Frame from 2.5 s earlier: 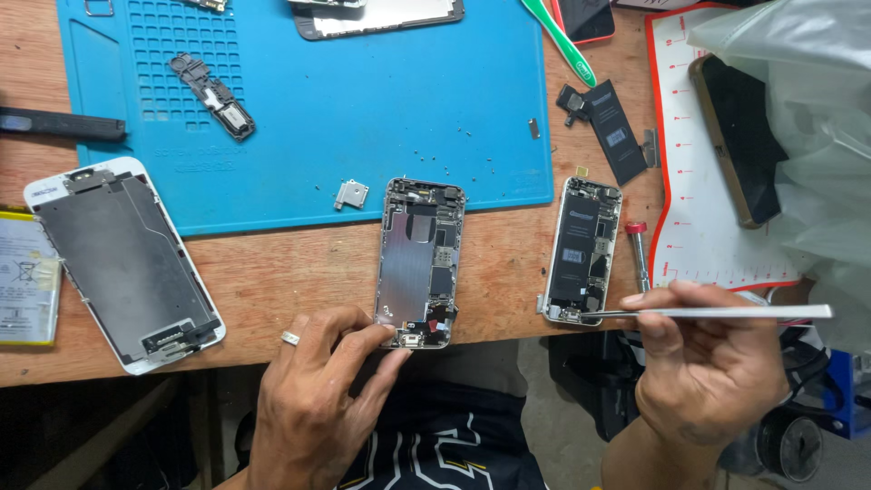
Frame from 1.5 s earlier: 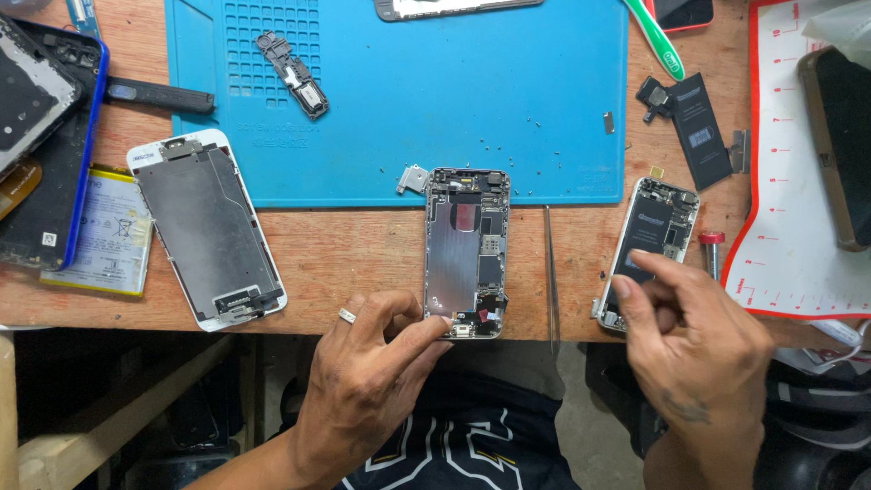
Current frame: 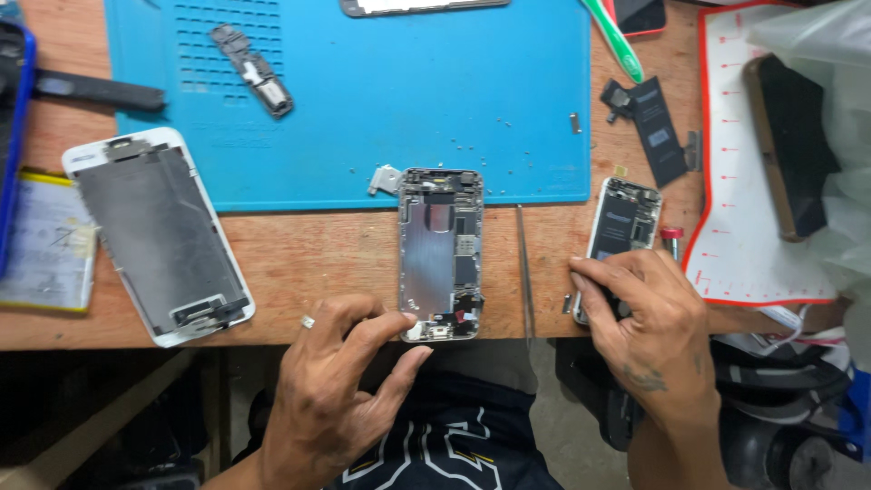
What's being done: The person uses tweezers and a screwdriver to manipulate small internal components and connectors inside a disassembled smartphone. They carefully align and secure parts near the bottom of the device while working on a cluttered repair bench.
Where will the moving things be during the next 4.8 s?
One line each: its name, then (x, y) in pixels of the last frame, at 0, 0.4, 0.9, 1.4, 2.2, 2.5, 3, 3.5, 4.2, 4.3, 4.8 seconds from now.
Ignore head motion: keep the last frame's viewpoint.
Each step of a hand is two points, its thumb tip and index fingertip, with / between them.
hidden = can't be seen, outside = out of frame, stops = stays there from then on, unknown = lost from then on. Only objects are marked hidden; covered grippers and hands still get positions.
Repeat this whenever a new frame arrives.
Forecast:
silver precision screwdriver with red cap: (672, 246) (672, 246) (672, 246) (672, 246) (672, 246) (672, 246) (672, 246) (672, 246) (672, 246) (680, 256) (690, 264)
left hand: (425, 357)/(406, 320) (393, 346)/(387, 325) (398, 362)/(392, 317) (389, 351)/(390, 314) (393, 354)/(390, 325) (396, 356)/(390, 325) (394, 350)/(392, 326) (396, 350)/(390, 325) (403, 353)/(397, 318) (408, 353)/(402, 317) (415, 356)/(404, 311)
right hand: (578, 281)/(580, 259) (574, 278)/(580, 267) (447, 339)/(447, 328) (425, 335)/(421, 323) (439, 347)/(422, 327) (439, 357)/(429, 332) (440, 354)/(420, 335) (443, 349)/(422, 334) (602, 290)/(621, 275) (675, 274)/(692, 263) (687, 277)/(708, 271)

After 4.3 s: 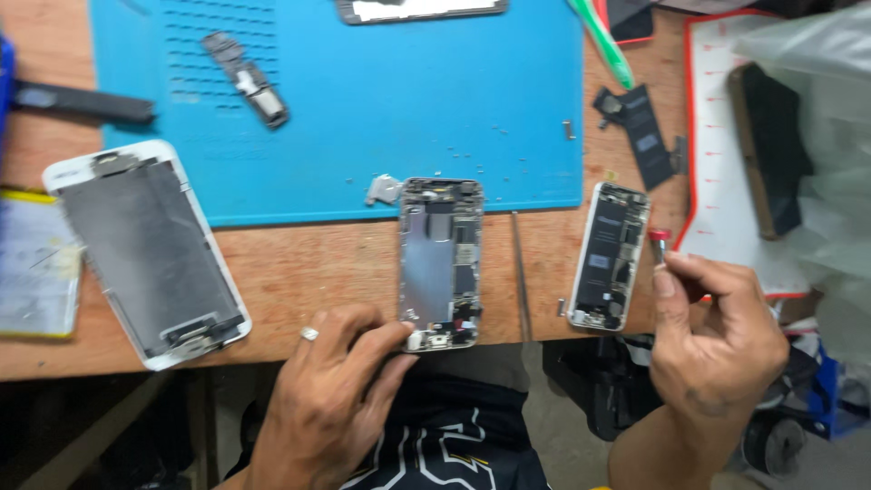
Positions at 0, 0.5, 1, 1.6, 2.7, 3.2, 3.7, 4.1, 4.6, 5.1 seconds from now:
open smartphone housing without battery: (441, 264) (436, 259) (436, 261) (442, 259) (421, 271) stops
silver precision screwdriver with red cap: (663, 256) (678, 264) (723, 275) (686, 275) (538, 345) (547, 357) (543, 361) (537, 368) (487, 385) (481, 382)
left hand: (406, 364)/(399, 327) (412, 366)/(399, 321) (413, 368)/(400, 318) (427, 378)/(402, 322) (428, 367)/(416, 356) (430, 367)/(415, 358) (425, 377)/(410, 353) (397, 379)/(387, 342) (395, 371)/(387, 333) (393, 369)/(386, 335)
right hand: (659, 274)/(675, 262) (667, 275)/(686, 268) (672, 263)/(834, 256) (649, 273)/(787, 255) (526, 344)/(660, 293) (530, 350)/(670, 310) (528, 345)/(671, 327) (526, 348)/(659, 338) (482, 363)/(586, 356) (479, 364)/(567, 351)

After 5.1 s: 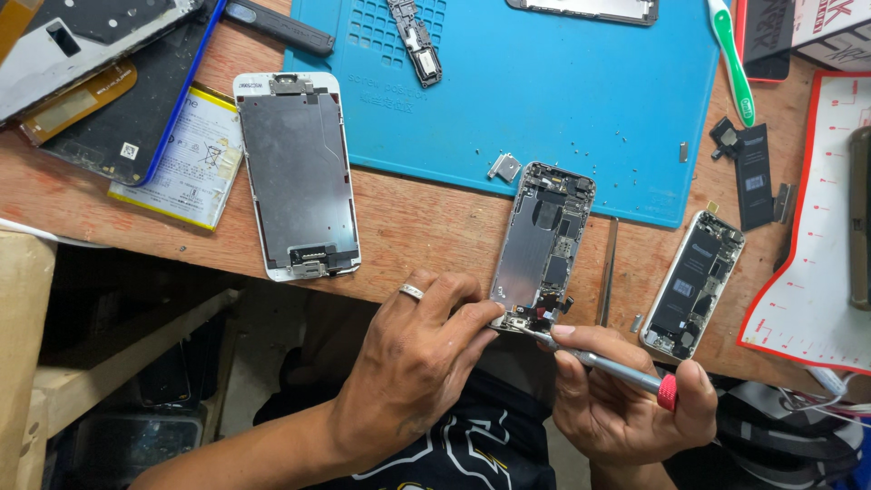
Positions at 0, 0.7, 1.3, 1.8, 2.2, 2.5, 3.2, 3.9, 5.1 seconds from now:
silver precision screwdriver with red cap: (608, 366) (576, 373) (550, 358) (568, 359) (566, 359) (574, 353) (545, 350) (596, 362) (588, 363)
right hand: (571, 357)/(688, 361) (542, 358)/(611, 354) (549, 363)/(582, 350) (546, 358)/(609, 330) (550, 364)/(595, 331) (557, 355)/(596, 319) (540, 368)/(580, 339) (577, 360)/(634, 347) (572, 363)/(626, 350)

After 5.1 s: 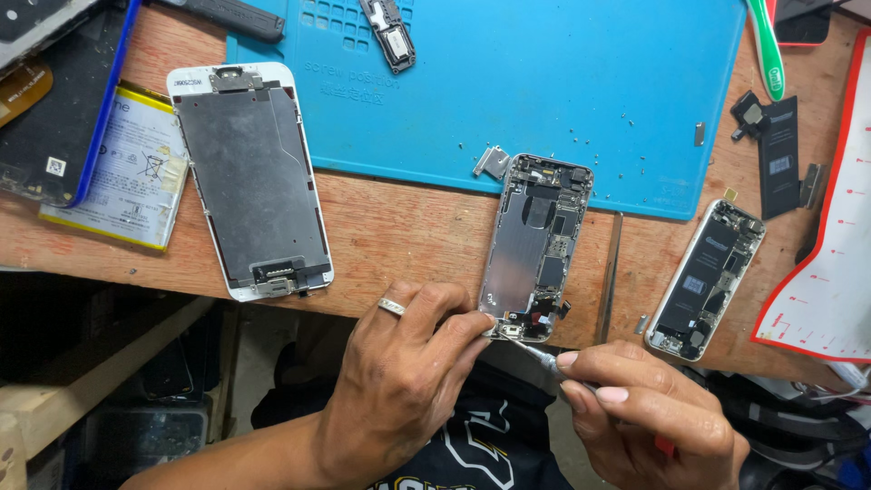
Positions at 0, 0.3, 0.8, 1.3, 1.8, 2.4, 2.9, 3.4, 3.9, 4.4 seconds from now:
open smartphone housing without battery: (535, 248) (535, 248) (516, 243) (522, 246) (522, 245) (526, 245) (520, 257) (512, 249) (506, 243) (504, 245)
silver precision screwdriver with red cap: (588, 387) (593, 389) (580, 390) (593, 391) (599, 390) (599, 388) (663, 380) (704, 375) (667, 370) (643, 372)
left hand: (484, 344)/(488, 316) (483, 346)/(487, 318) (480, 346)/(485, 315) (482, 347)/(487, 319) (483, 347)/(488, 319) (485, 346)/(487, 319) (489, 358)/(489, 329) (490, 358)/(483, 334) (496, 353)/(501, 325) (498, 349)/(509, 325)
right hand: (570, 383)/(632, 376) (572, 388)/(636, 381) (559, 384)/(620, 393) (576, 395)/(642, 389) (583, 391)/(648, 388) (582, 389)/(650, 380) (655, 377)/(732, 376) (697, 364)/(780, 369) (667, 365)/(739, 363) (635, 375)/(708, 363)

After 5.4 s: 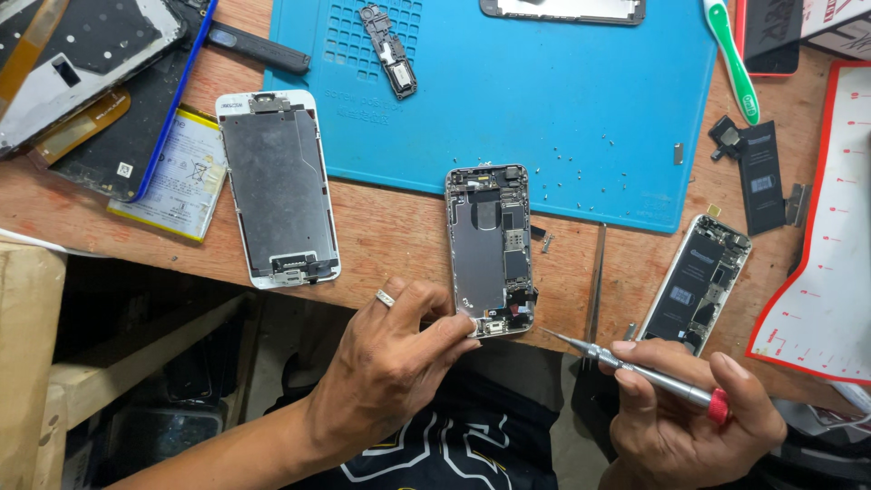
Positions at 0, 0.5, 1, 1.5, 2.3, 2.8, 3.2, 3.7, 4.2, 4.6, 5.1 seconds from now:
silver precision screwdriver with red cap: (640, 372) (631, 368) (628, 372) (629, 371) (620, 369) (615, 368) (616, 367) (613, 362) (609, 349) (630, 351) (681, 323)
left hand: (473, 346)/(466, 327) (504, 357)/(519, 314) (501, 346)/(515, 313) (507, 346)/(515, 313) (496, 343)/(520, 317) (507, 347)/(518, 316) (504, 346)/(507, 320) (507, 345)/(509, 320) (506, 343)/(503, 315) (506, 346)/(512, 312) (506, 344)/(514, 312)
right hand: (630, 374)/(722, 366) (623, 373)/(712, 367) (622, 376)/(709, 364) (617, 374)/(711, 360) (609, 374)/(698, 360) (604, 368)/(685, 349) (604, 363)/(684, 344) (605, 362)/(688, 345) (604, 350)/(683, 329) (624, 350)/(707, 334) (662, 339)/(696, 337)

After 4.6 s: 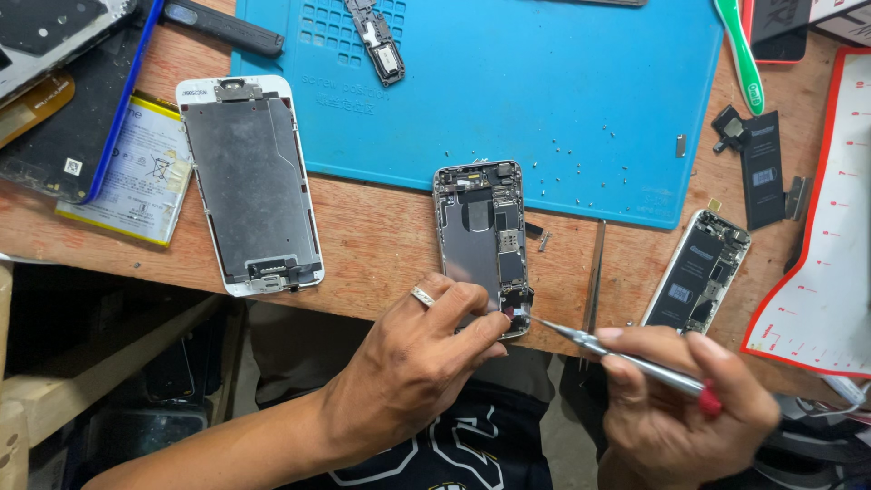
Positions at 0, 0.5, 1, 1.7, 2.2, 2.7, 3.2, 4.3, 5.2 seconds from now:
open smartphone housing without battery: (482, 249) (480, 249) (478, 250) (464, 253) (471, 252) (475, 248) (463, 282) (491, 287) (523, 300)
silver precision screwdriver with red cap: (630, 362) (683, 328) (626, 305) (639, 283) (635, 282) (625, 283) stops
left hand: (499, 355)/(505, 319) (500, 352)/(508, 319) (502, 350)/(507, 322) (471, 366)/(467, 325) (436, 358)/(417, 301) (441, 340)/(425, 305) (420, 369)/(404, 333) (446, 397)/(416, 332) (465, 385)/(469, 351)
right hand: (623, 359)/(711, 344) (660, 343)/(697, 342) (607, 336)/(605, 315) (624, 318)/(616, 297) (621, 315)/(613, 292) (614, 302)/(621, 288) (487, 383)/(511, 355) (507, 366)/(497, 320) (505, 361)/(493, 336)

